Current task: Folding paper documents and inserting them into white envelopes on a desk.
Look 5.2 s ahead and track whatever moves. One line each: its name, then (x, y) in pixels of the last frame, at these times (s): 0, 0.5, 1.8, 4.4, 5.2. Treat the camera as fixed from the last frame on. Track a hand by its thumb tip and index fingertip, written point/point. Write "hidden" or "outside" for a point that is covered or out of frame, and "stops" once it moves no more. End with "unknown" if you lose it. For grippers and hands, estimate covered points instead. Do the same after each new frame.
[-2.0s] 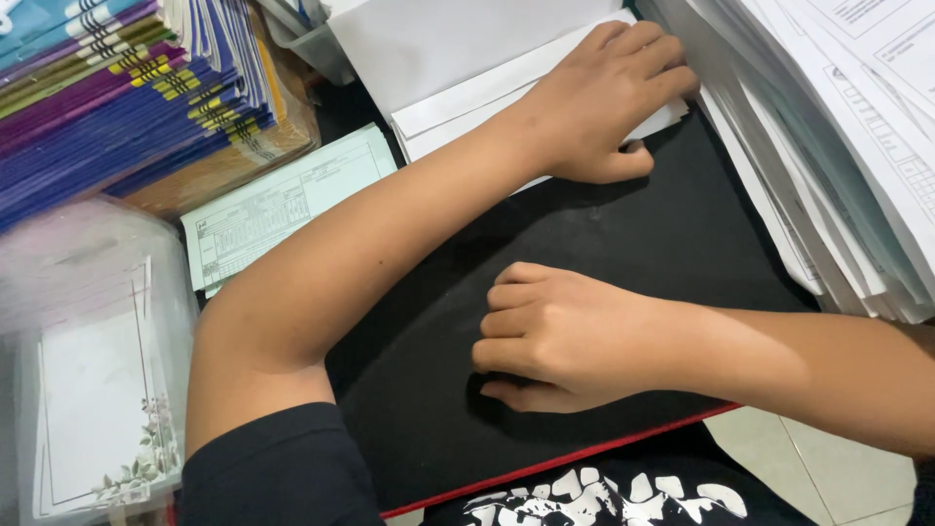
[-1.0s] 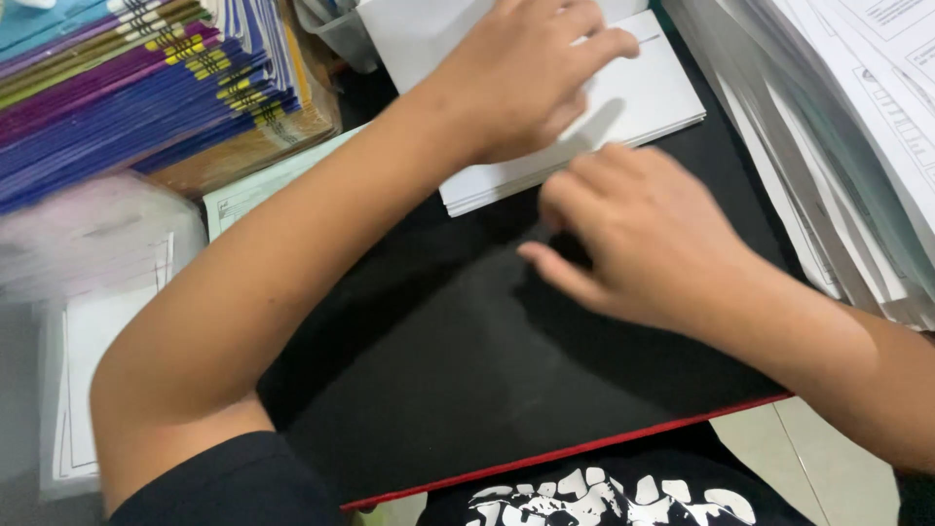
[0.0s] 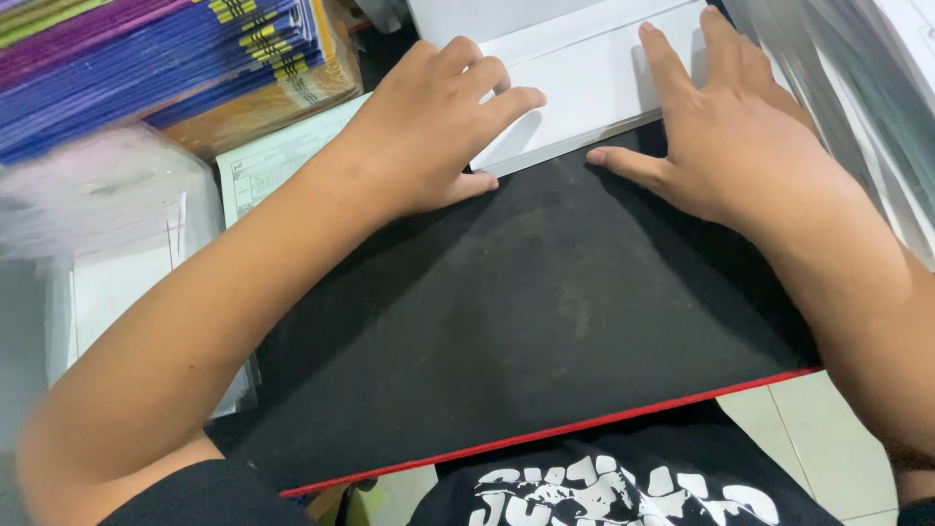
white envelope: hidden hidden hidden outside (479, 341)
left hand: (489, 185)/(532, 97) (493, 176)/(534, 106) (422, 185)/(416, 107) outside (453, 330)/(451, 292)
right hand: (593, 158)/(654, 24) (585, 170)/(637, 32) (542, 250)/(548, 127) (526, 326)/(494, 271) (535, 282)/(512, 250)

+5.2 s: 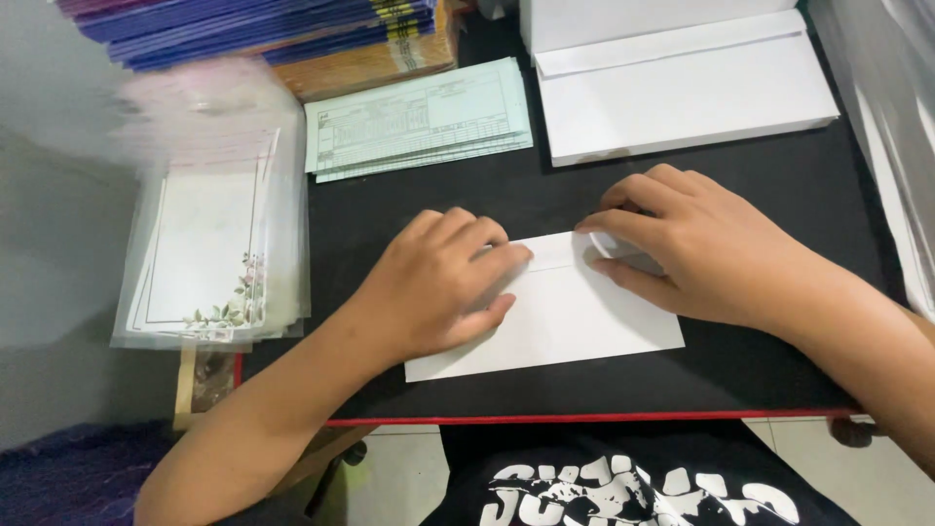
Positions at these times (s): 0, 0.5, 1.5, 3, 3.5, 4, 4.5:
folded green printed form: (416, 117) (416, 117) (431, 112) (569, 220) (563, 184) (597, 237) (596, 223)
left hand: (509, 298)/(516, 260) (477, 240)/(504, 246) (435, 188)/(419, 173) (494, 240)/(483, 218) (523, 274)/(533, 219) (548, 383)/(489, 260) (542, 381)/(490, 262)
right hand: (598, 266)/(582, 232) (602, 255)/(587, 224) (575, 321)/(559, 272) (667, 159)/(664, 157) (605, 237)/(581, 225) (630, 205)/(614, 179) (650, 229)/(635, 206)

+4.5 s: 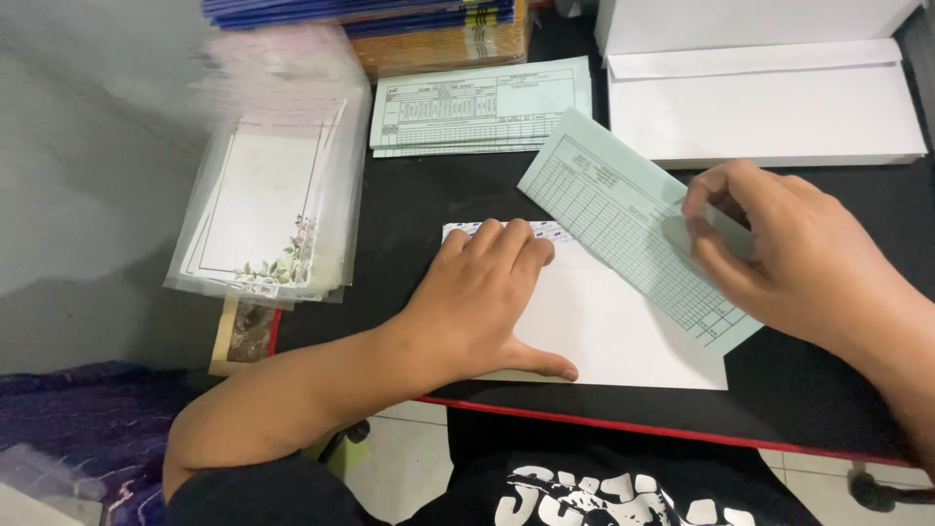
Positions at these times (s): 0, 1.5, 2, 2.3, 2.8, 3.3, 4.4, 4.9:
white envelope: (581, 310) (563, 333) (563, 332) (563, 335) (576, 327) (569, 298) (582, 300) (589, 292)
folded green printed form: (643, 234) (626, 228) (623, 243) (616, 245) (613, 250) (605, 207) (601, 245) (599, 243)
left hand: (574, 380)/(538, 255) (553, 286)/(559, 283) (558, 275)/(554, 296) (566, 275)/(556, 301) (560, 271)/(553, 292) (521, 234)/(534, 236) (547, 265)/(563, 263) (557, 268)/(572, 268)
right hand: (710, 243)/(696, 218) (690, 234)/(662, 220) (684, 245)/(655, 233) (678, 251)/(650, 241) (668, 253)/(624, 231) (685, 245)/(684, 161) (656, 272)/(607, 235) (653, 275)/(602, 238)

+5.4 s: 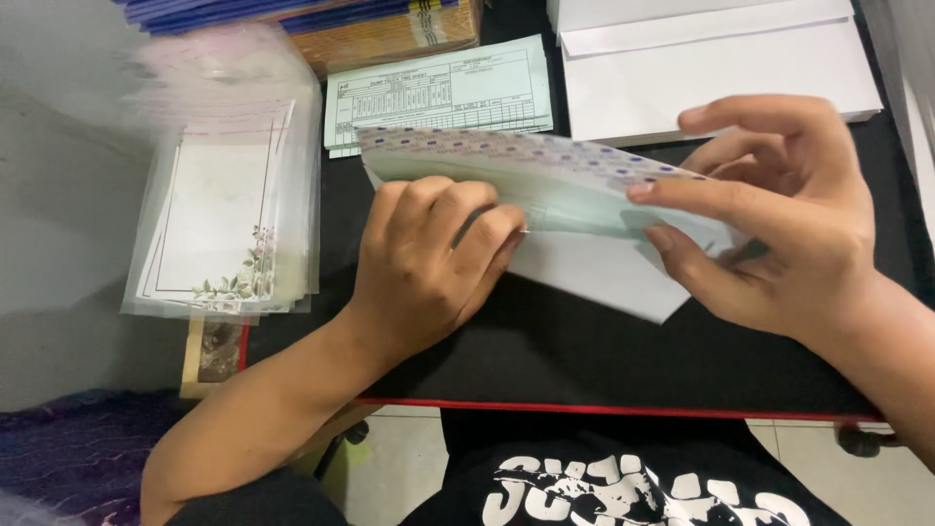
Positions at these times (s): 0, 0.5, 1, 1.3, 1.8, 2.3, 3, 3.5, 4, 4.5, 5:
white envelope: (544, 234) (543, 230) (545, 218) (585, 161) (572, 148) (583, 170) (598, 170) (722, 55) (732, 68) (719, 64) (719, 64)
folded green printed form: (438, 91) (438, 91) (438, 91) (438, 91) (438, 91) (438, 91) (438, 91) (438, 91) (438, 91) (462, 92) (437, 97)
left hand: (515, 220)/(507, 219) (515, 214)/(502, 208) (513, 216)/(507, 210) (482, 170)/(388, 73) (419, 136)/(416, 100) (443, 153)/(454, 114) (478, 140)/(493, 113) (630, 95)/outside (576, 168)/(604, 9) (447, 153)/(444, 83) (407, 141)/(406, 113)
right hand: (648, 215)/(646, 188) (619, 240)/(618, 186) (619, 246)/(613, 225) (697, 169)/(808, 18) (697, 149)/(736, 37) (730, 143)/(717, 100) (591, 333)/(596, 322) (601, 330)/(602, 316) (599, 343)/(607, 330) (571, 347)/(561, 330) (554, 336)/(535, 306)

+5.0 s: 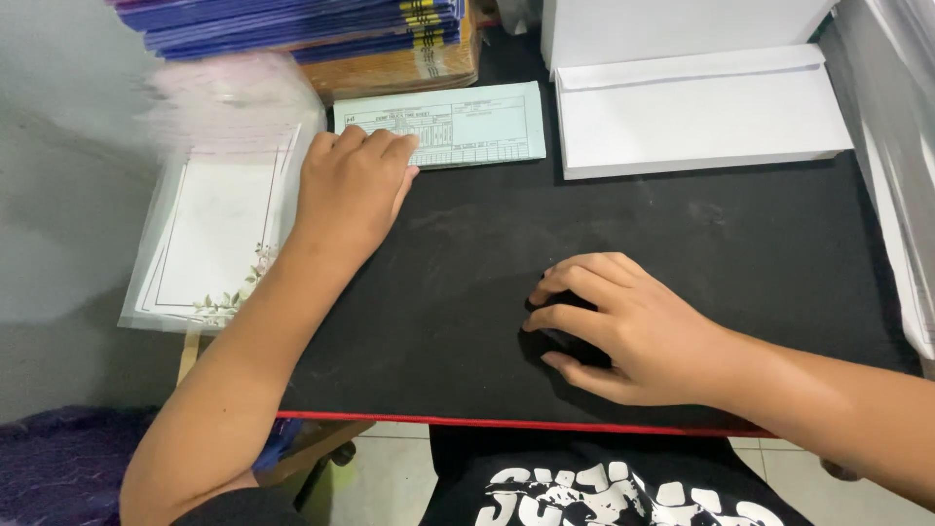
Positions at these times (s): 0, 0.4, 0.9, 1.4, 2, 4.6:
folded green printed form: (438, 126) (444, 118) (467, 121) (538, 266) (549, 306) (516, 322)
left hand: (409, 167)/(409, 140) (402, 161)/(407, 148) (385, 111)/(394, 118) (508, 250)/(497, 230) (529, 287)/(519, 275) (526, 288)/(521, 270)
right hand: (548, 356)/(530, 327) (557, 365)/(530, 327) (558, 364)/(531, 326) (580, 422)/(564, 395) (556, 367)/(548, 330) (675, 384)/(636, 336)

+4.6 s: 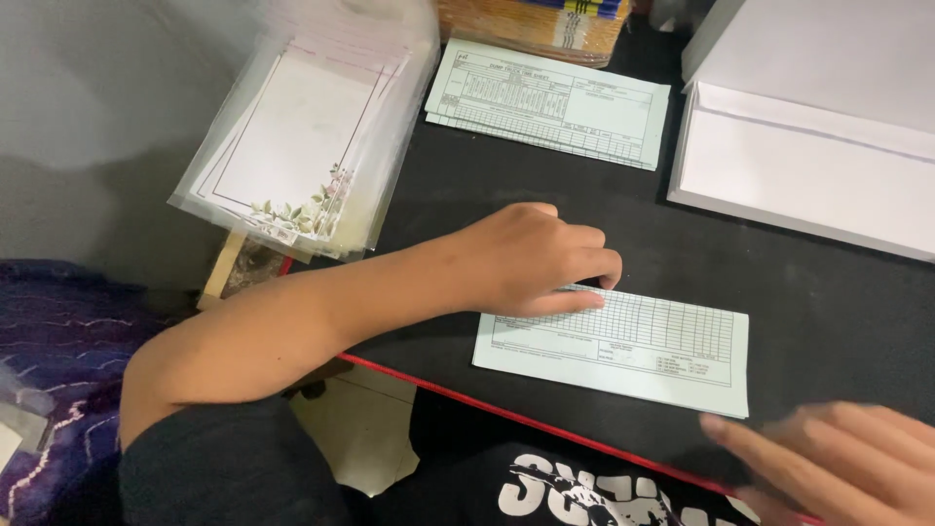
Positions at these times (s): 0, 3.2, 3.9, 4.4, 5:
white envelope: hidden outside (736, 359) (726, 318) (662, 344)
folded green printed form: (614, 345) (629, 346) (510, 363) (567, 378) (548, 359)
left hand: (597, 303)/(596, 283) outside (659, 367)/(694, 281) (641, 288)/(647, 245) (626, 291)/(654, 245)
right hand: (729, 454)/(705, 393) (676, 418)/(691, 328) (688, 419)/(701, 356) (686, 412)/(721, 368) (661, 418)/(677, 347)

